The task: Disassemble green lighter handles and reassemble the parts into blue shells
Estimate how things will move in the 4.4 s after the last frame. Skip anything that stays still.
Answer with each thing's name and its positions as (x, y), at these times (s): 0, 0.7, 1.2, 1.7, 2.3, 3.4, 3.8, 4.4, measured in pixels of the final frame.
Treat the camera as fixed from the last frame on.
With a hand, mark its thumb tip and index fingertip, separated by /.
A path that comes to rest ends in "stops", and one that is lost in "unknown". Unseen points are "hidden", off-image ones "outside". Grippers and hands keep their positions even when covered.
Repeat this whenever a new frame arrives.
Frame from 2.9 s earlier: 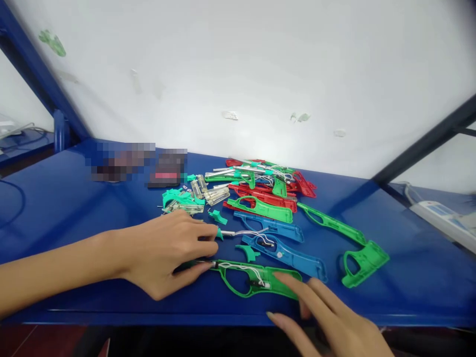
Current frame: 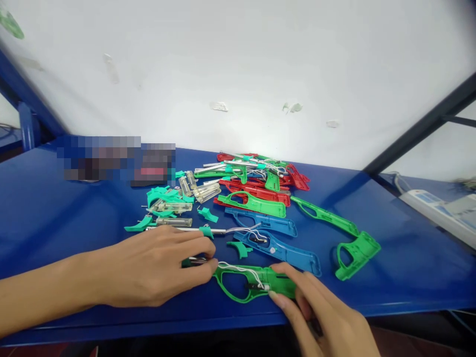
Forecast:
green lighter handle shell: (257, 282) (254, 283) (258, 283) (335, 241) (301, 172) (331, 184) stops
metal lighter tube with wires: (197, 261) (192, 255) (188, 249) (243, 198) (279, 164) (273, 162) stops
blue lighter handle shell: (280, 251) (280, 251) (280, 251) (280, 251) (280, 251) (280, 251) (280, 251) (263, 248)
right hand: (279, 293)/(273, 267) (283, 290)/(273, 268) (277, 297)/(271, 269) (337, 251)/(326, 234) (309, 174)/(313, 175) (360, 188)/(348, 189) (399, 303)/(388, 303) (286, 269)/(279, 262)

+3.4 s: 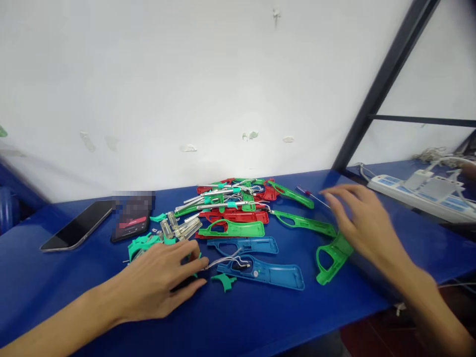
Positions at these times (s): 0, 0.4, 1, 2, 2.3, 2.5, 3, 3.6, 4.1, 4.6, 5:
blue lighter handle shell: (262, 272) (262, 272) (246, 271) (265, 267) (263, 268) (263, 268) (263, 275) (262, 275) (261, 274) (263, 260) (261, 261)
metal lighter tube with wires: (186, 273) (183, 267) (180, 266) (176, 265) (176, 266) (176, 266) (185, 263) (188, 262) (186, 267) (187, 272) (184, 273)
small silver cap: (256, 273) (256, 273) (256, 273) (256, 273) (256, 273) (256, 273) (266, 282) (267, 283) (266, 281) (265, 272) (264, 265)
left hand: (198, 267)/(203, 263) (195, 260)/(193, 268) (189, 259)/(185, 268) (189, 257)/(180, 267) unknown
right hand: (321, 191)/(317, 193) (363, 297)/(354, 300) (270, 288)/(262, 282) (277, 276)/(271, 262) (274, 278)/(265, 271) (272, 280)/(265, 276) (271, 282)/(267, 284) (274, 281)/(267, 284) (277, 279)/(264, 279) (285, 271)/(262, 266) (273, 264)/(262, 256)

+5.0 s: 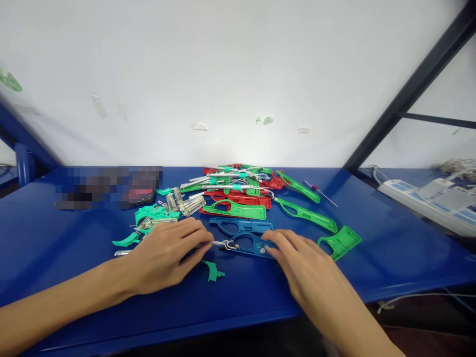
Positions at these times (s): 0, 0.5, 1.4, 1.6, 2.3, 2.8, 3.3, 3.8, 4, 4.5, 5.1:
metal lighter tube with wires: (186, 247) (188, 248) (182, 249) (186, 249) (186, 248) (187, 249) (191, 252) (199, 264) stops
small silver cap: (263, 250) hidden hidden hidden (278, 250) (277, 250) hidden hidden hidden hidden hidden
left hand: (208, 241)/(211, 245) (209, 245)/(210, 248) (207, 247)/(210, 249) (207, 247)/(210, 250) (205, 244)/(211, 249) (205, 244)/(211, 248) (206, 251)/(215, 253) (211, 265)/(232, 256) (218, 270)/(234, 263) (212, 263)/(225, 264) (200, 261)/(231, 263)
right hand: (272, 249)/(262, 241) (268, 245)/(259, 246) (265, 251)/(262, 249) (265, 252)/(263, 251) (279, 243)/(278, 246) (279, 245)/(279, 254) (251, 266)/(247, 253) (243, 269)/(237, 270) (243, 270)/(237, 273) (242, 272)/(239, 275) (242, 274)/(239, 277)

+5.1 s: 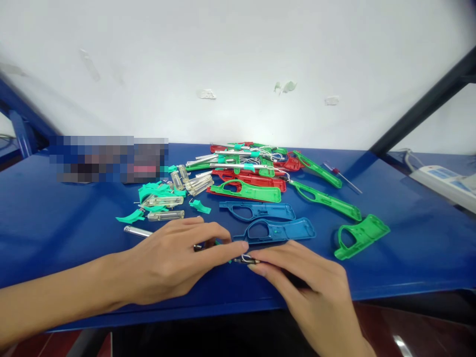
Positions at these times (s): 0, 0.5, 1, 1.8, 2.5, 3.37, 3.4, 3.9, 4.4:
metal lighter tube with wires: (202, 246) (205, 247) (205, 257) stops
left hand: (207, 243)/(242, 247) (198, 246)/(245, 252) (230, 272)/(242, 265) (214, 261)/(240, 262) (212, 259)/(243, 261) (214, 262)/(239, 265) (214, 262)/(239, 264) (218, 258)/(240, 262) (212, 255)/(238, 258)
right hand: (255, 260)/(252, 263) (256, 260)/(250, 262) (257, 266)/(249, 274) (250, 269)/(250, 270) (253, 275)/(256, 276) (253, 274)/(258, 278) (253, 274)/(257, 278) (261, 263)/(262, 274) (256, 267)/(255, 270)

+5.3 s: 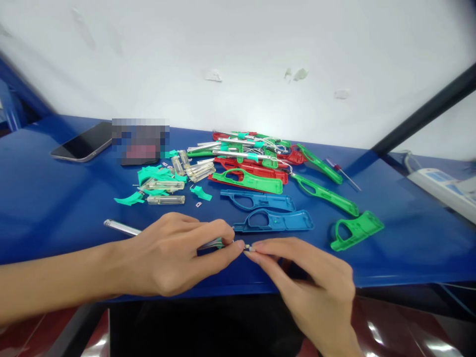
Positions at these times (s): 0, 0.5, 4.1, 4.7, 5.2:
metal lighter tube with wires: (205, 246) (204, 255) (202, 257) (201, 259) (200, 261)
small silver cap: (251, 248) (249, 255) (256, 265) (261, 276) (261, 281)
left hand: (218, 242)/(238, 248) (219, 254)/(241, 259) (230, 285)/(242, 265) (226, 286)/(244, 275) (219, 291)/(246, 280)
right hand: (256, 248)/(256, 254) (249, 254)/(251, 259) (248, 265)/(247, 265) (250, 276)/(253, 274) (247, 286)/(252, 280)

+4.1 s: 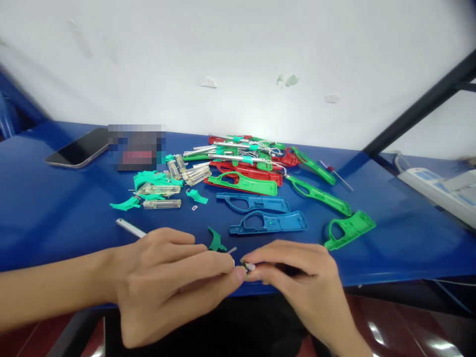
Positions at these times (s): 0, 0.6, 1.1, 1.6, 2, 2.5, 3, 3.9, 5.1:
metal lighter tube with wires: (197, 260) (196, 262) (196, 264) (196, 267) (195, 274) (195, 271) (197, 264) (200, 237) (200, 229)
small silver cap: (251, 267) (255, 277) (255, 282) (258, 291) (255, 297) (252, 297) (255, 279) hidden hidden
left hand: (225, 287)/(237, 267) (220, 287)/(239, 277) (214, 293)/(241, 282) (215, 287)/(239, 281) (219, 298)/(238, 291) (219, 302)/(238, 296) (226, 269)/(239, 273) unknown
right hand: (243, 267)/(241, 267) (245, 277)/(247, 275) (242, 288)/(246, 282) (242, 301)/(248, 289) (240, 303)/(247, 293) (235, 296)/(240, 297) (239, 282)/(244, 286) (249, 252)/(249, 259) (253, 241)/(249, 252)

